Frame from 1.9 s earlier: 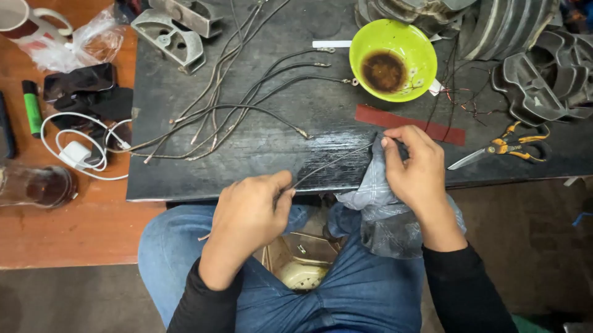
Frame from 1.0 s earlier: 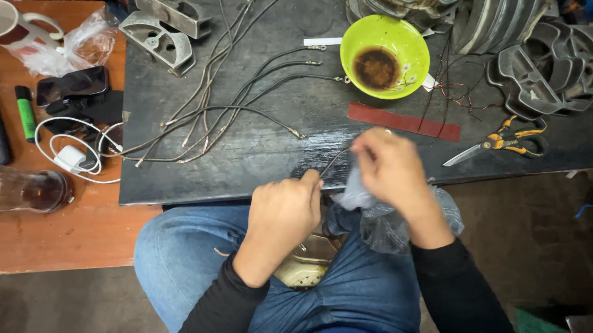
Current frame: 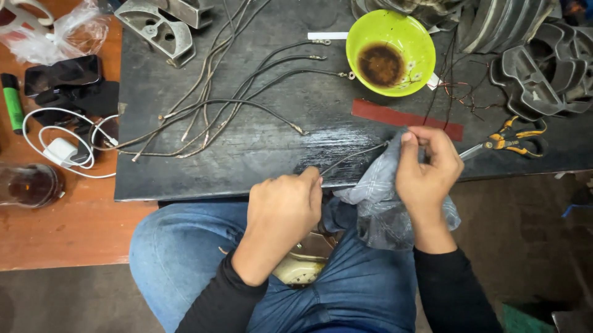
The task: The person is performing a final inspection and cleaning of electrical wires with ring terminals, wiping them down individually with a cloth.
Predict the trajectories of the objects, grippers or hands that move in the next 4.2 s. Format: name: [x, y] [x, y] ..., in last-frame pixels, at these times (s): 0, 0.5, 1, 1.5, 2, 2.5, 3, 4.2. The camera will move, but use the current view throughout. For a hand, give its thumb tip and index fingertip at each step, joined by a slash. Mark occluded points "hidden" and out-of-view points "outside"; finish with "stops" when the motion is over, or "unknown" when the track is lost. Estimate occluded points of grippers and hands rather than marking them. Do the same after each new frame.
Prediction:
dark wire with ring terminal: [321, 175] [321, 174] [321, 174] [316, 172] [298, 181] [297, 181] [295, 181] [295, 194]
gray patterned cloth: [387, 203] [387, 206] [387, 208] [420, 215] [388, 214] [377, 216] [406, 216] [386, 208]
left hand: [317, 186]/[310, 193] [318, 185]/[310, 192] [318, 185]/[312, 191] [317, 182]/[308, 189] [299, 188]/[288, 201] [295, 189]/[286, 199] [287, 190]/[287, 198] [288, 204]/[278, 218]
right hand: [410, 132]/[408, 130] [388, 144]/[388, 147] [381, 146]/[380, 150] [322, 167]/[319, 170] [348, 156]/[349, 161] [354, 148]/[353, 149] [310, 168]/[311, 171] [385, 148]/[383, 147]

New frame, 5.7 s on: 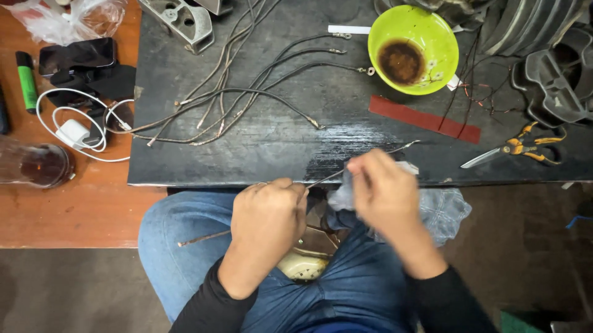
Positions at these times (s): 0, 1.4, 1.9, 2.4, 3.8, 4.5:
gray patterned cloth: [426, 211] [417, 214] [421, 212] [413, 216] [415, 220] [413, 207]
left hand: [299, 203]/[296, 205] [302, 194]/[298, 204] stops
right hand: [352, 168]/[350, 173] [328, 181]/[324, 185] [335, 180]/[333, 178] [330, 199]/[325, 172] [323, 211]/[310, 183] [459, 152]/[454, 144]

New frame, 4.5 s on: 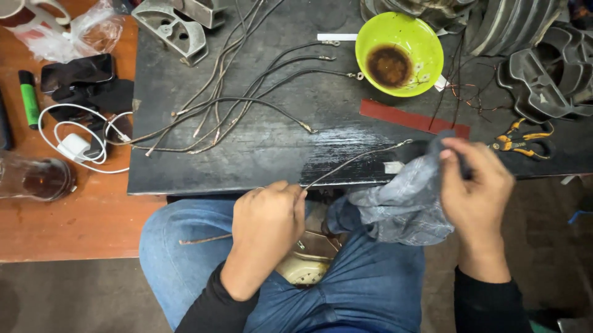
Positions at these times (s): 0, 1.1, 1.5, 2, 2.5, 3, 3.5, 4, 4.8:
dark wire with ring terminal: [307, 188] [309, 185] [317, 185] [319, 182] [313, 185] [311, 178] [315, 180] stops
gray patterned cloth: [406, 205] [385, 209] [388, 206] [386, 205] [417, 208] [424, 211] [418, 210] [380, 201] [377, 191]
left hand: [299, 195]/[290, 211] [304, 194]/[300, 198] [311, 193]/[310, 195] [306, 191]/[316, 186] [307, 189]/[313, 186] [308, 187]/[306, 187] [307, 186]/[307, 186] [308, 188]/[307, 188] [304, 195]/[306, 195]
right hand: [448, 150]/[443, 143] [415, 149]/[410, 149] [416, 147]/[413, 146] [378, 139]/[376, 137] [326, 182]/[318, 181] [319, 180]/[320, 180] [321, 178]/[325, 179] [371, 138]/[369, 140] [367, 119]/[368, 120]

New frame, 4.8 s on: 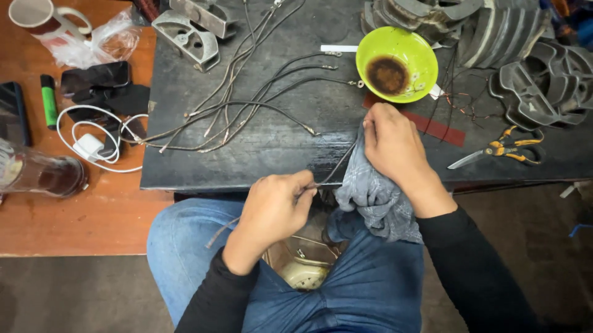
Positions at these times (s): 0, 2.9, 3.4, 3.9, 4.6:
dark wire with ring terminal: [318, 184] [324, 179] [315, 177] [311, 173] [316, 175]
gray patterned cloth: [378, 192] hidden [520, 107] [535, 110] [491, 126]
left hand: [309, 193]/[311, 194] [317, 184]/[310, 184] [313, 180]/[304, 195] [308, 179]/[301, 184] [314, 185]/[307, 194]

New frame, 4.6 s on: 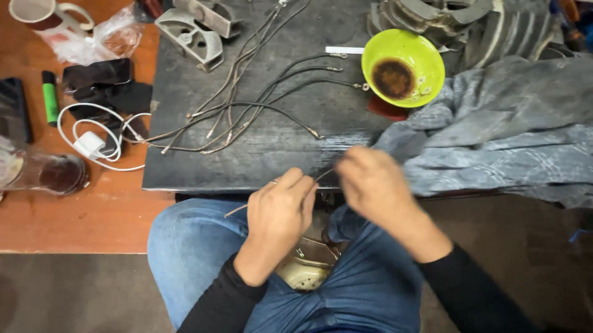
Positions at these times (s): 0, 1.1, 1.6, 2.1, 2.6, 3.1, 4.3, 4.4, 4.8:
dark wire with ring terminal: [318, 179] [321, 183] [319, 180] [346, 199] [396, 240] [372, 209] [285, 212] [285, 217] [298, 198]
gray patterned cloth: [496, 134] [511, 142] [492, 126] stops
left hand: [315, 189]/[308, 198] [319, 186]/[311, 196] [304, 183]/[303, 191] [319, 198]/[322, 205] [366, 256]/[369, 262] [336, 224]/[347, 222] [283, 170]/[287, 180] [283, 169]/[280, 184] [247, 149]/[273, 159]
right hand: [346, 173]/[346, 173] [330, 181]/[330, 183] [408, 162]/[409, 130] [443, 138]/[428, 135] [436, 155]/[423, 152] [484, 166]/[467, 159] [312, 261]/[309, 248] [310, 262]/[307, 248] [352, 205]/[334, 200]

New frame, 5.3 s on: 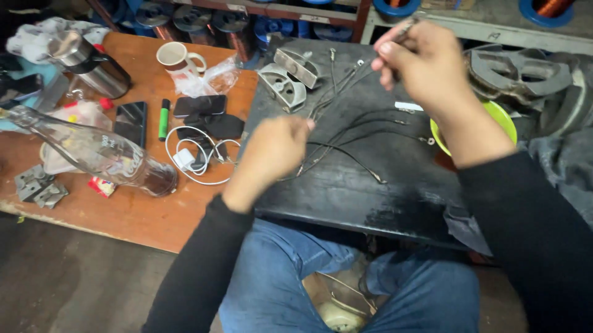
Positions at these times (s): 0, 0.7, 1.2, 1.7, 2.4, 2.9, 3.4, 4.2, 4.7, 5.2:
gray patterned cloth: [556, 176] [556, 176] [556, 176] [556, 176] [556, 176] [556, 176] [556, 176] [556, 176] outside outside
dark wire with ring terminal: [313, 143] [313, 143] hidden hidden [325, 195] [347, 186] [355, 193] [311, 134] [374, 209] [371, 206]
bunch of dark wires with ring terminals: [345, 132] [345, 132] [345, 132] [340, 155] [350, 187] [367, 184] [360, 181] [301, 118] [308, 125] [308, 125]
left hand: [309, 122]/[298, 145] [303, 127]/[300, 121] [340, 170]/[344, 157] [298, 140]/[300, 135] [292, 152]/[290, 146] [343, 175]/[340, 171] [380, 196]/[354, 169] [332, 132]/[315, 146] [387, 210]/[376, 215] [383, 210]/[371, 221]
right hand: [380, 46]/[381, 47] [398, 46]/[418, 19] [370, 196]/[367, 145] [364, 173]/[342, 133] [384, 187]/[367, 178] [386, 154]/[372, 148] [475, 173]/[471, 160] [485, 215]/[482, 192] [476, 221]/[474, 209] [498, 145]/[494, 124]

